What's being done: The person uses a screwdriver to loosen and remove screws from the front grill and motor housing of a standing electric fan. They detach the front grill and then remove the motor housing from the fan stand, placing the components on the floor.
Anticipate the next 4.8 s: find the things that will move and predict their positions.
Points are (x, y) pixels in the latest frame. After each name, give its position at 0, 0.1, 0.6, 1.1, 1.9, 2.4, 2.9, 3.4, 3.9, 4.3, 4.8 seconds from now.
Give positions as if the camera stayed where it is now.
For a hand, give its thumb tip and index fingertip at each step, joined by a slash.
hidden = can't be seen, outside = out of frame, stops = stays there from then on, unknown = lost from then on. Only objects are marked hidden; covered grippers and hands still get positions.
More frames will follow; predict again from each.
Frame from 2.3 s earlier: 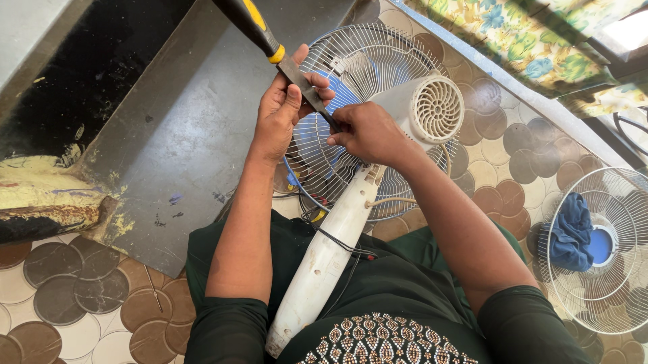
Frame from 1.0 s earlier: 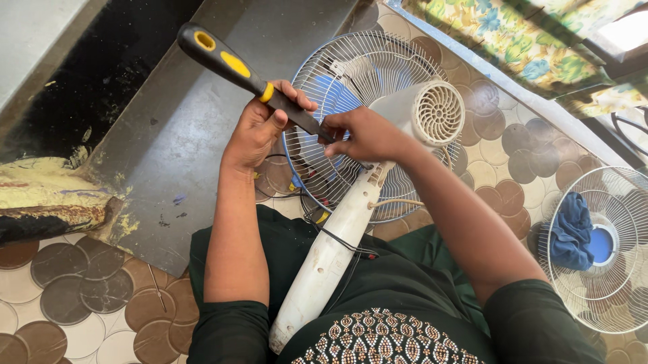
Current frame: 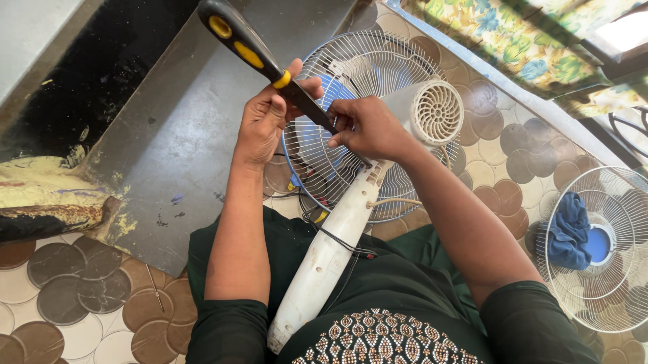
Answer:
left hand: (281, 98)/(296, 67) (281, 93)/(296, 64) (297, 86)/(279, 51) (299, 85)/(282, 51) (301, 87)/(283, 50) (304, 88)/(288, 49) (296, 98)/(294, 90) (290, 99)/(291, 69) (305, 88)/(291, 86) (283, 96)/(290, 70) (294, 93)/(298, 76)

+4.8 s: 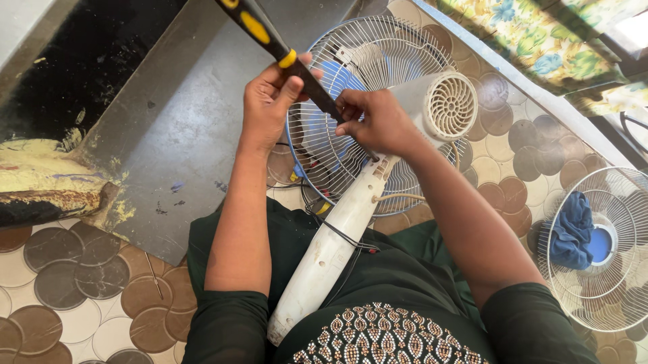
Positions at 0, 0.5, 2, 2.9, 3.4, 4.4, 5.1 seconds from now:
metal file with black and yellow handle: (297, 69) (297, 77) (303, 74) (307, 67) (314, 63) (322, 65) (325, 76)
left hand: (302, 77)/(306, 60) (319, 82)/(313, 74) (324, 88)/(321, 71) (327, 83)/(316, 84) (342, 90)/(331, 59) (338, 95)/(347, 73) (359, 104)/(339, 92)
right hand: (338, 133)/(340, 113) (337, 140)/(333, 119) (340, 133)/(332, 118) (344, 129)/(335, 109) (346, 131)/(346, 120) (348, 135)/(352, 119) (352, 133)/(342, 123)

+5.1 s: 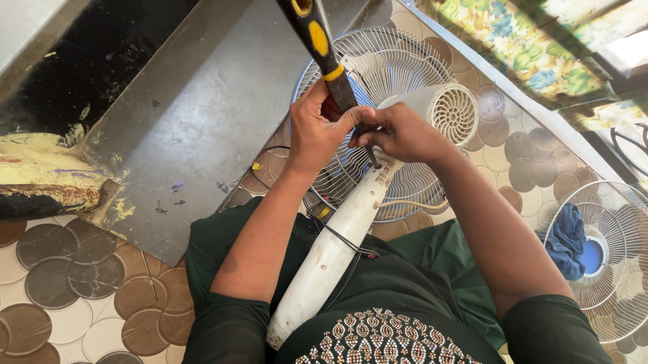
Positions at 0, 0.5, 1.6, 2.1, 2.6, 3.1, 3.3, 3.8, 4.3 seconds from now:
white fan with blue blades and wire guard: (390, 153) (395, 146) (425, 142) (425, 165) (410, 170) (414, 172) (417, 174) (410, 171) (403, 159)
metal file with black and yellow handle: (337, 81) (433, 24) (620, 92) (616, 118) (642, 171) (606, 163) (597, 166) (609, 172) (586, 169)
left hand: (371, 110)/(351, 97) (393, 191)/(358, 187) (376, 213)/(359, 165) (383, 225)/(367, 176) (388, 242)/(376, 182) (392, 243)/(383, 185) (393, 245)/(383, 192) (386, 239)/(371, 173) (384, 230)/(369, 156)
right hand: (360, 139)/(350, 129) (437, 86)/(459, 87) (491, 150)/(541, 125) (523, 170)/(543, 141) (516, 184)/(493, 185) (495, 185)/(483, 183) (492, 185)/(481, 184) (502, 183)/(485, 183) (482, 185)/(470, 182)

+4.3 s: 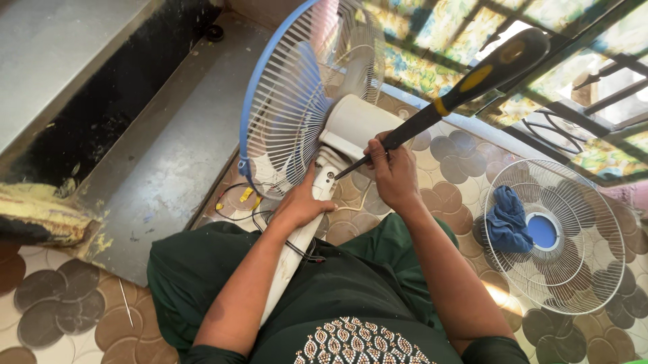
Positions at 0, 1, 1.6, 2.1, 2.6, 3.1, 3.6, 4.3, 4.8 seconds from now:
white fan with blue blades and wire guard: (330, 148) (329, 145) (325, 142) (319, 144) (331, 144) (347, 160) (362, 174) (348, 193) (352, 194)
metal file with black and yellow handle: (433, 112) (385, 111) (367, 110) (394, 120) (368, 93) (414, 112) (424, 127) (370, 122) (364, 121)
left hand: (333, 209)/(310, 155) (333, 208)/(308, 153) (333, 203)/(307, 151) (330, 202)/(299, 153) (341, 207)/(315, 153) (346, 220)/(327, 163) (354, 231)/(338, 178) (330, 258)/(322, 200) (349, 235)/(344, 206)
right hand: (371, 140)/(372, 146) (344, 151)/(347, 151) (335, 149)/(352, 131) (348, 153)/(356, 130) (342, 139)/(355, 125) (373, 160)/(376, 139) (384, 171)/(394, 149) (345, 181)/(358, 153) (352, 176)/(354, 144)

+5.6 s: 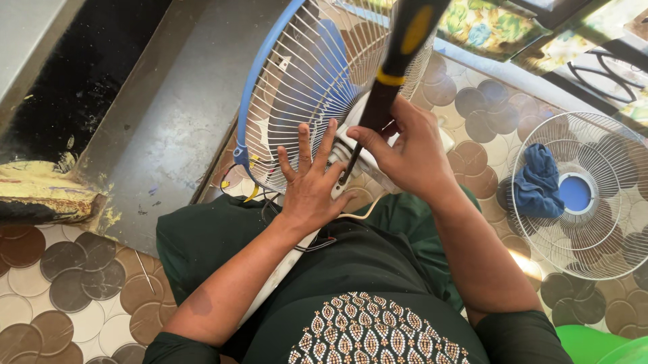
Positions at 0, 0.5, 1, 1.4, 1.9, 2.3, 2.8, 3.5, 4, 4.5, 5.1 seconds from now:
white fan with blue blades and wire guard: (342, 150) (338, 150) (340, 149) (334, 140) (314, 139) (304, 141) (314, 153) (314, 143) stops
metal file with black and yellow handle: (387, 87) (433, 101) (373, 100) (405, 103) (391, 94) (347, 98) (347, 76) (418, 45) (334, 43) (317, 39) (296, 27)
left hand: (355, 193)/(343, 172) (347, 190)/(355, 168) (349, 175)/(348, 165) (346, 176)/(344, 166) (310, 166)/(333, 140) (286, 170)/(286, 137) (312, 186)/(311, 185) (315, 189)/(303, 174) stops
right hand: (350, 133)/(366, 113) (379, 135)/(393, 118) (349, 146)/(363, 117) (354, 134)/(375, 115) (360, 129)/(365, 79) (326, 128)/(331, 109) (323, 103)/(332, 85) (385, 69)/(395, 58) (312, 73)/(319, 53) (301, 70)/(306, 47) (294, 68)/(291, 51)

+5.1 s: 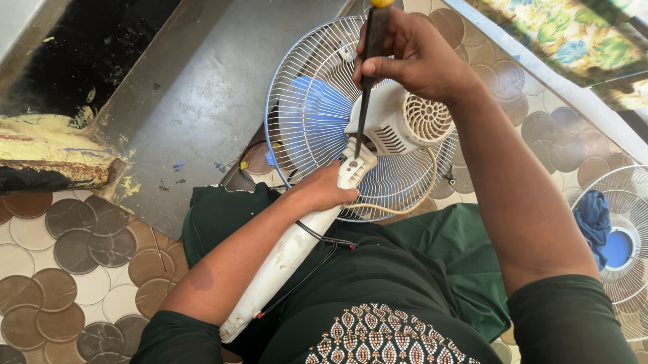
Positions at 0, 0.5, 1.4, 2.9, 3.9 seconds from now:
white fan with blue blades and wire guard: (361, 140) (361, 139) (362, 140) (354, 145) (400, 139)
metal file with black and yellow handle: (378, 20) (371, 26) (364, 28) (409, 149) (478, 75)
left hand: (354, 195)/(337, 173) (355, 194)/(337, 172) (356, 195)/(339, 174) (345, 184)/(335, 164) (379, 170)/(387, 166)
right hand: (364, 69)/(364, 46) (360, 75)/(359, 52) (355, 77)/(352, 53) (382, 157)/(392, 144) (444, 102)/(461, 63)

